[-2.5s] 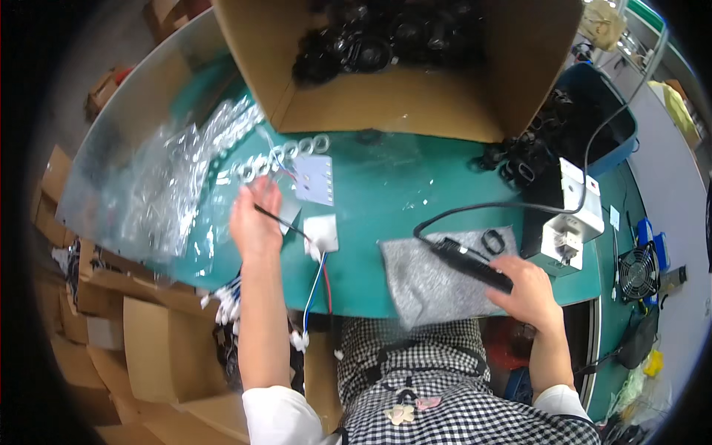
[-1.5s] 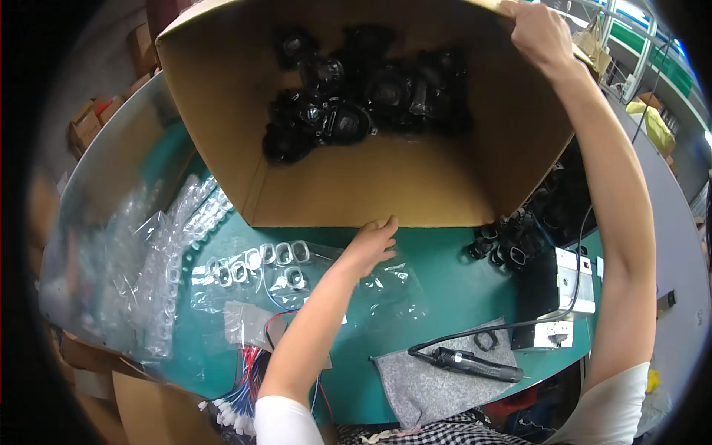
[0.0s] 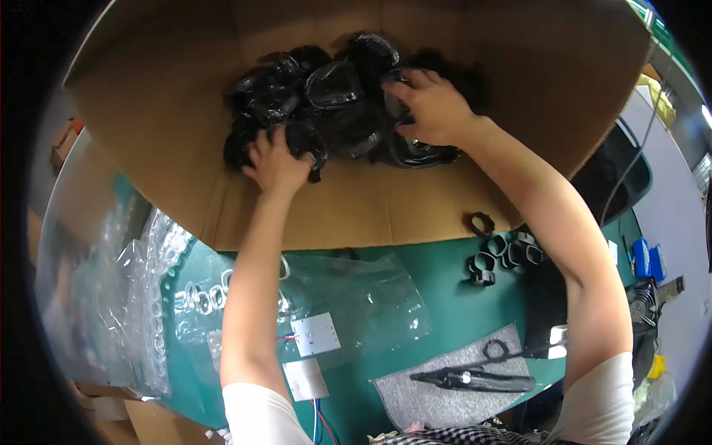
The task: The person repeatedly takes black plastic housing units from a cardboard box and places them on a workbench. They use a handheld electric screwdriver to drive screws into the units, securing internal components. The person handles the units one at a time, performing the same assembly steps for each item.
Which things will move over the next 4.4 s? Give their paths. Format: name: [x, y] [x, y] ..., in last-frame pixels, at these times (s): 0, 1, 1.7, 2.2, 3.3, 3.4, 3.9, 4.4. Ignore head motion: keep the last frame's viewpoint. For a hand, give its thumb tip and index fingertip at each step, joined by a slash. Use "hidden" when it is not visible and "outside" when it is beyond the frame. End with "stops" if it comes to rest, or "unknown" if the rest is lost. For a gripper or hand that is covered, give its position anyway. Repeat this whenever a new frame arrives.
black housing with clear cover: hidden [397, 254] [396, 269] [396, 269] [381, 318] [381, 319] [376, 310] [416, 403]
clear plastic bag: [334, 306] [334, 306] [334, 306] [334, 306] [307, 315] [269, 313] [272, 349] [272, 349]
left hand: [308, 151]/[279, 128] [353, 250]/[353, 225] [302, 141]/[297, 111] [265, 130]/[248, 119] [331, 327]/[324, 285] [278, 311]/[272, 282] [365, 322]/[327, 295] outside
right hand: [405, 128]/[389, 84] [368, 141]/[354, 125] [352, 145]/[338, 116] [327, 140]/[320, 108] [504, 247]/[504, 246] [507, 271]/[503, 268] [531, 314]/[523, 307] [511, 370]/[505, 364]

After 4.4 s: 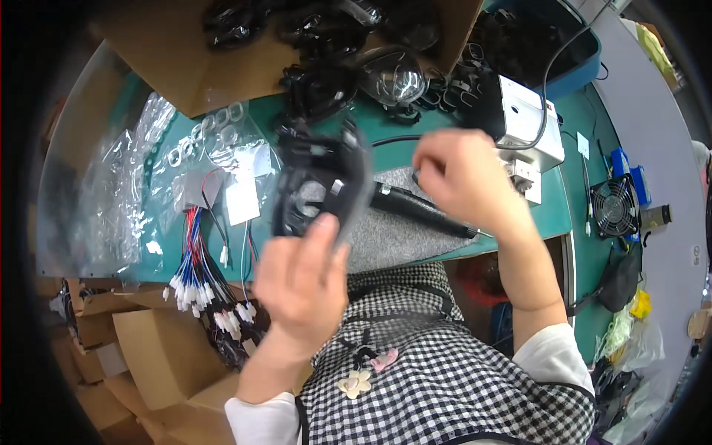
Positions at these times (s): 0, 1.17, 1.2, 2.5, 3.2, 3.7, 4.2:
black electric screwdriver: [417, 209] [445, 198] [445, 197] [452, 198] [359, 202] [425, 215] [541, 227]
black housing with clear cover: [320, 184] [380, 221] [380, 221] [373, 219] [373, 219] [377, 218] [372, 216]
small clear lens: hidden [190, 141] [190, 141] [376, 218] [379, 219] [381, 220] [372, 217]
left hand: [337, 252]/[328, 220] [195, 145]/[192, 144] [199, 145]/[194, 145] [366, 210]/[365, 184] [381, 246]/[354, 204] [389, 236]/[380, 208] [251, 227]/[236, 206]
right hand: [427, 164]/[423, 163] [450, 222]/[459, 207] [449, 224]/[457, 209] [451, 225]/[465, 205] [383, 232]/[384, 197] [417, 258]/[421, 225] [510, 228]/[541, 185]

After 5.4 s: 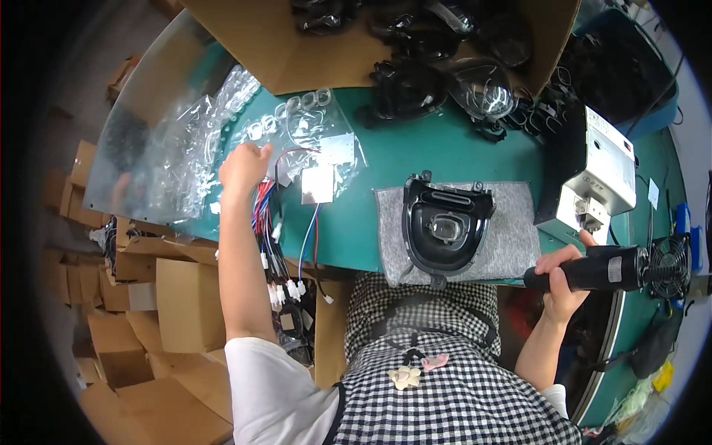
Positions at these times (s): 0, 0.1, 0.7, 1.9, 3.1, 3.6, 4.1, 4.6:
black electric screwdriver: [592, 271] [592, 271] [594, 257] [659, 250] [627, 256] [601, 200] [592, 183] [582, 208]
square LED board with wires: [337, 149] [337, 149] hidden [366, 199] [445, 222] [459, 223] stops
clear plastic bag: [303, 145] [303, 145] [395, 115] [389, 125] stops
left hand: [269, 151]/[256, 158] [277, 145]/[259, 156] [446, 66]/[433, 68] [360, 225]/[361, 207] [446, 255]/[445, 191] [456, 253]/[463, 198] [457, 254]/[464, 198] [461, 247]/[464, 198]
right hand: [552, 268]/[581, 227] [553, 269]/[582, 227] [557, 256]/[586, 219] [624, 225]/[666, 196] [600, 244]/[639, 194] [557, 201]/[586, 148] [539, 181]/[567, 140] [486, 235]/[514, 160]

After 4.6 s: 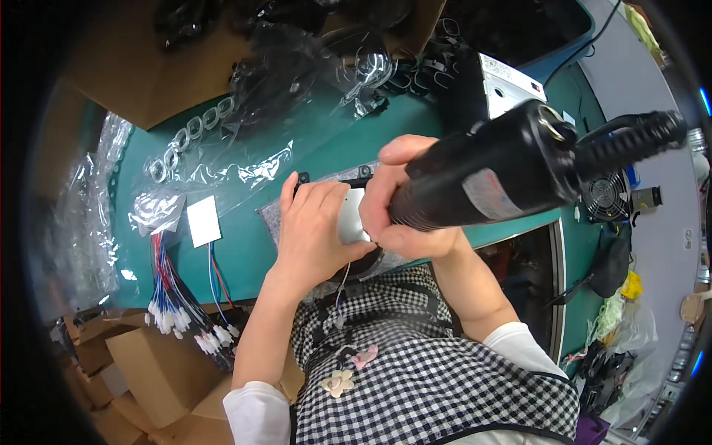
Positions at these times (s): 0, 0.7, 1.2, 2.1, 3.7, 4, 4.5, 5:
black electric screwdriver: [484, 178] [581, 159] [440, 194] [518, 106] [370, 209] [373, 198] [419, 196] [443, 187]
black housing with clear cover: [273, 87] [273, 87] [273, 87] [273, 87] [272, 96] [249, 27] [232, 62] [340, 213]
clear plastic bag: [256, 133] [256, 133] [256, 133] [256, 133] [256, 133] [229, 94] [224, 111] [220, 127]
small black plastic ring: hidden hidden hidden hidden hidden hidden [407, 246] [426, 217]
left hand: [361, 240]/[346, 189] [352, 245]/[324, 185] [351, 245]/[321, 191] [307, 218]/[275, 183] [254, 73]/[252, 78] [213, 24]/[220, 7] outside [368, 252]/[355, 191]
right hand: [366, 241]/[377, 143] [541, 149]/[568, 117] [350, 210]/[409, 104] [468, 81]/[488, 55] [392, 230]/[397, 203] [395, 222]/[399, 195] [416, 251]/[419, 224] [430, 224]/[451, 206]

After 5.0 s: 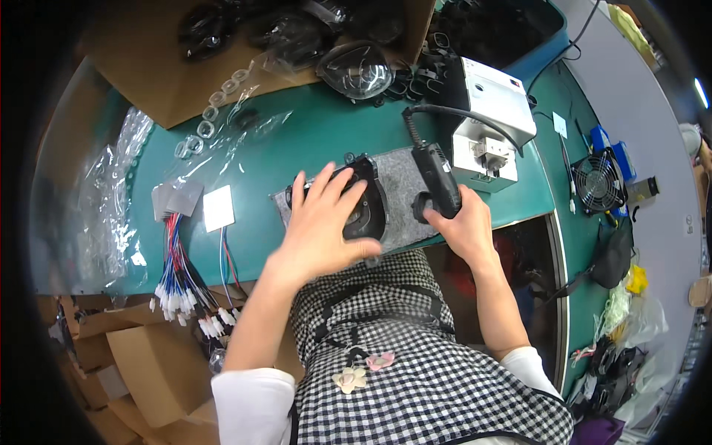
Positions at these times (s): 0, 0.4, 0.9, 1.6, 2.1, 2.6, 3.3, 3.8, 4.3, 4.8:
black electric screwdriver: [438, 180] [438, 184] [438, 194] [434, 180] [418, 194] [407, 176] [403, 182] [399, 203] [566, 173] [572, 162]
black housing with clear cover: [345, 206] [353, 215] [354, 229] [350, 216] [348, 217] [346, 215] [344, 215] [341, 219] [343, 213] [343, 213]
small black plastic ring: [424, 207] [425, 211] [427, 210] [423, 216] [410, 214] [392, 210] [348, 216] [346, 221] [344, 215] [344, 215]
small clear lens: hidden hidden [195, 132] [354, 217] [351, 214] [346, 217] [348, 216] [346, 221] [344, 215] [344, 215]
left hand: [370, 235]/[358, 180] [334, 222]/[338, 186] [202, 135]/[191, 127] [343, 212]/[338, 208] [354, 222]/[349, 209] [357, 247]/[344, 218] [351, 243]/[321, 203] [358, 242]/[340, 208] [226, 228]/[210, 191] [223, 246]/[208, 233]
right hand: [428, 214]/[447, 198] [435, 211]/[446, 192] [439, 222]/[449, 196] [427, 219]/[439, 195] [420, 224]/[436, 203] [401, 225]/[407, 189] [389, 232]/[397, 189] [389, 246]/[390, 218] [529, 180]/[544, 133] [535, 145]/[571, 116]

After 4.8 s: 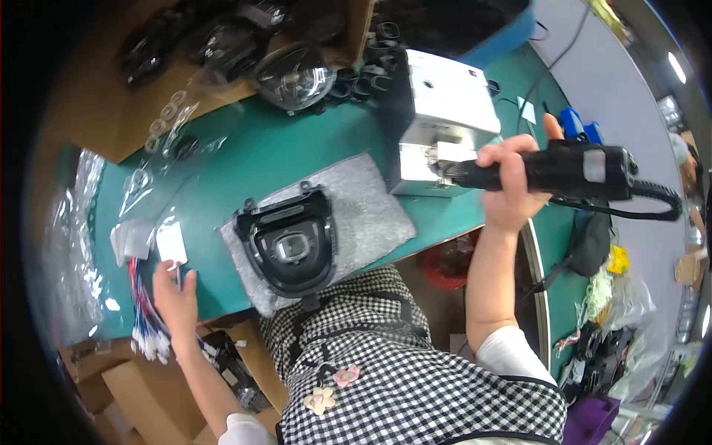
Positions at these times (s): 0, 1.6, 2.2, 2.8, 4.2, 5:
black electric screwdriver: [551, 172] [569, 180] [551, 161] [563, 182] [470, 186] [424, 189]
black housing with clear cover: [289, 245] [289, 245] [289, 245] [289, 245] [304, 238] [304, 236]
square LED board with wires: [171, 244] [259, 261] [258, 261] [260, 264] [305, 230] [312, 229]
left hand: [187, 274]/[171, 263] [298, 281]/[243, 227] [293, 286]/[240, 230] [296, 287]/[243, 229] [326, 259]/[302, 204] [329, 257]/[305, 204]
right hand: [507, 155]/[551, 116] [540, 158]/[574, 122] [491, 168]/[521, 98] [522, 166]/[559, 119] [404, 200]/[451, 107] [331, 258]/[331, 161]

